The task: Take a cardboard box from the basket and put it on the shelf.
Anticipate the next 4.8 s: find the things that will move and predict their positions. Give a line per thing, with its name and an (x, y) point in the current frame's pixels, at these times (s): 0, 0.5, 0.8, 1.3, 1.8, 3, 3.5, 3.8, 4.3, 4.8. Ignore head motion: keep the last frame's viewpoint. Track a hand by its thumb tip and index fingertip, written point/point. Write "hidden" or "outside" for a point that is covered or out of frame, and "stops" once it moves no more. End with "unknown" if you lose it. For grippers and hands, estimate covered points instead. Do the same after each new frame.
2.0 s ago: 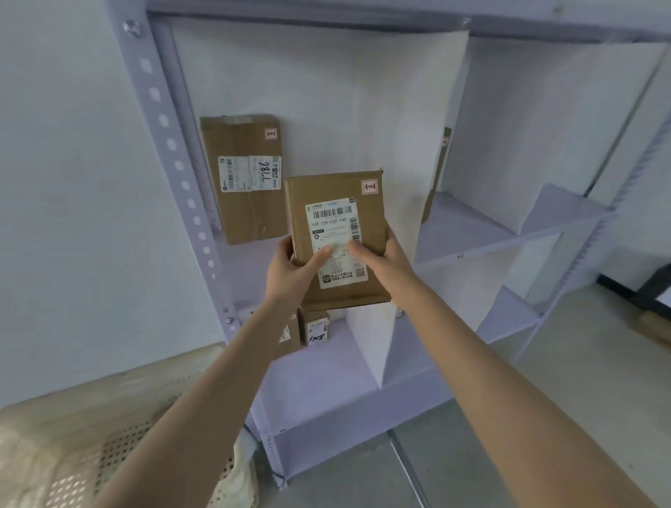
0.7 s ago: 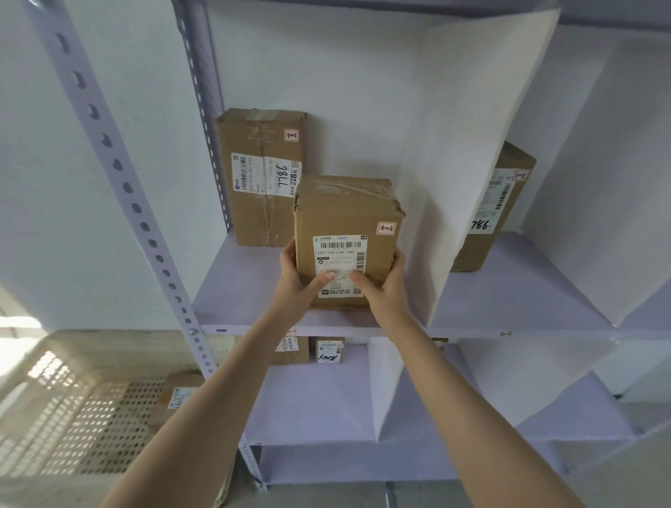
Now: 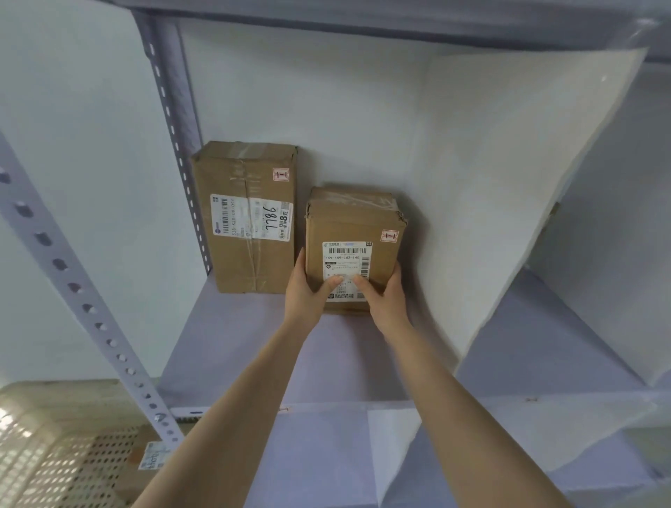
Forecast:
medium cardboard box with white label: (353, 249) (350, 239) (349, 239) (349, 235) (350, 261) stops
left hand: (344, 275)/(313, 250) (337, 259)/(304, 246) (336, 256)/(304, 246) (336, 260)/(296, 257) (324, 291)/(286, 276) outside outside outside (67, 442)/(77, 412) (134, 446)/(141, 429)
right hand: (355, 278)/(381, 255) (349, 260)/(370, 240) (348, 258)/(373, 240) (350, 260)/(391, 243) (356, 295)/(371, 276) outside outside/(83, 487) (73, 484)/(132, 460) (114, 467)/(150, 473) (151, 486)/outside

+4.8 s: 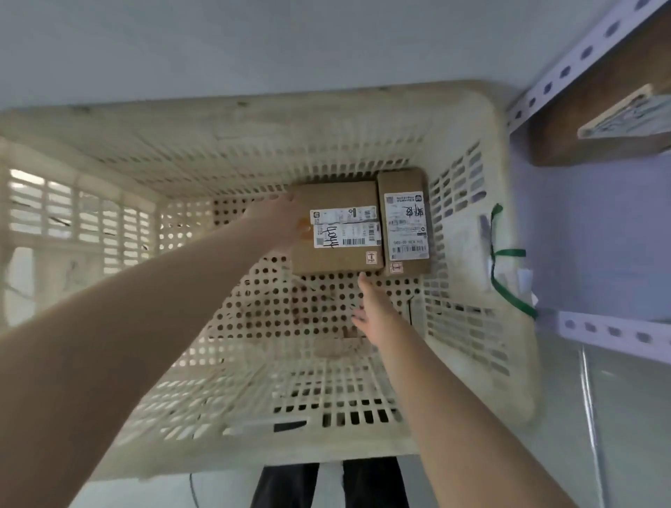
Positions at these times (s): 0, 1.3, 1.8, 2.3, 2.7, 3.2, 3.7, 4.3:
cardboard box with orange tape marked 4044: (335, 227) (318, 263) (309, 244) (276, 219) hidden hidden hidden hidden
left hand: (310, 223)/(300, 194) (314, 256)/(299, 244) (293, 238)/(283, 233) (241, 227)/(215, 201) unknown
right hand: (356, 272)/(365, 291) (331, 256)/(343, 263) (317, 228)/(348, 223) (281, 204)/(334, 180) unknown

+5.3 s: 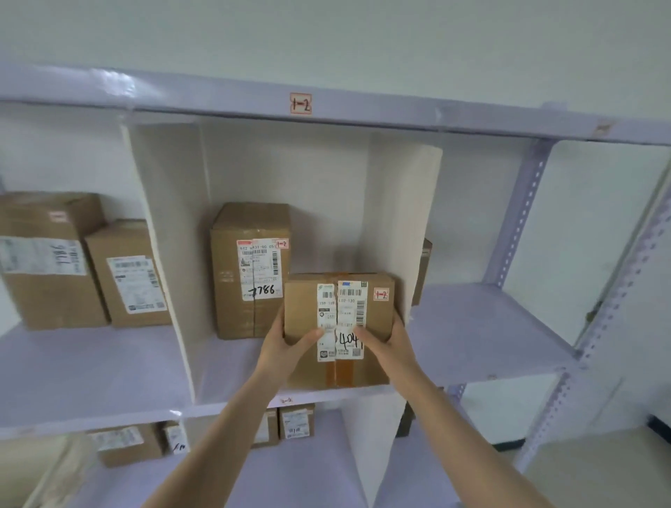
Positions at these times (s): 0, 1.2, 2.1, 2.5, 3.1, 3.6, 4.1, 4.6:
cardboard box with orange tape marked 4044: (339, 330) (333, 298) (330, 286) (327, 277) (325, 267) stops
left hand: (324, 331)/(297, 304) (320, 315)/(285, 302) (305, 325)/(317, 284) (315, 314)/(318, 277) (321, 312)/(321, 268) (320, 303)/(326, 267) (311, 308)/(322, 267) (265, 435)/(250, 381)
right hand: (351, 331)/(369, 302) (340, 303)/(359, 295) (342, 335)/(354, 290) (351, 353)/(339, 301) (339, 302)/(335, 275) (344, 302)/(339, 274) (350, 310)/(345, 271) (294, 405)/(297, 354)

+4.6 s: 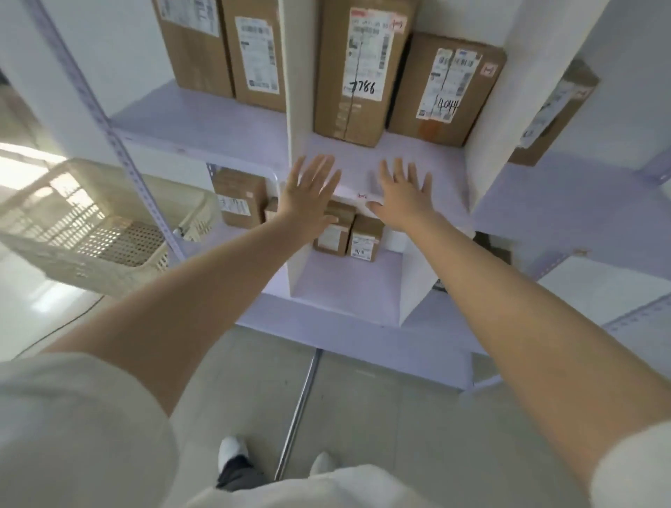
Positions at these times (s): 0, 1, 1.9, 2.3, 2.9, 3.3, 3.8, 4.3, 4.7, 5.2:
narrow cardboard box with white label: hidden hidden (193, 243) (193, 243) (193, 243) (190, 243) (174, 237) (139, 236) (142, 223) (141, 227)
left hand: (339, 210)/(337, 163) outside (40, 179)/(36, 150) (99, 192)/(104, 171) (166, 250)/(163, 248) (181, 251)/(180, 254) (161, 241)/(166, 239) (137, 231)/(152, 227) (140, 215)/(140, 195) (138, 224)/(145, 223)
right hand: (369, 200)/(384, 159) (41, 262)/(34, 222) (82, 190)/(102, 172) (119, 207)/(143, 205) (173, 250)/(189, 252) (180, 255)/(186, 258) (160, 237)/(180, 251) (136, 241)/(154, 228) (137, 229)/(149, 231) (134, 226)/(153, 232)

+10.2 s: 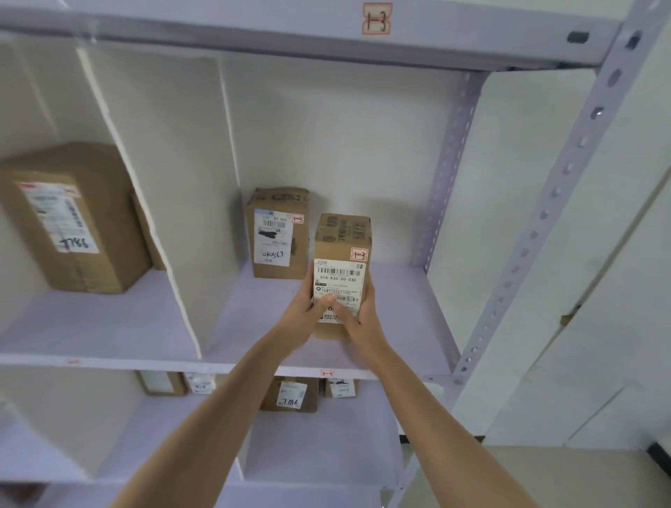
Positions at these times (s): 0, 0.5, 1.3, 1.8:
narrow cardboard box with white label: (340, 275) (332, 244) (334, 230) (334, 228)
left hand: (328, 298)/(326, 271) (324, 258)/(321, 236) (324, 244)/(317, 231) (326, 241)/(317, 228)
right hand: (333, 304)/(349, 275) (323, 266)/(341, 242) (332, 254)/(342, 230) (330, 253)/(341, 231)

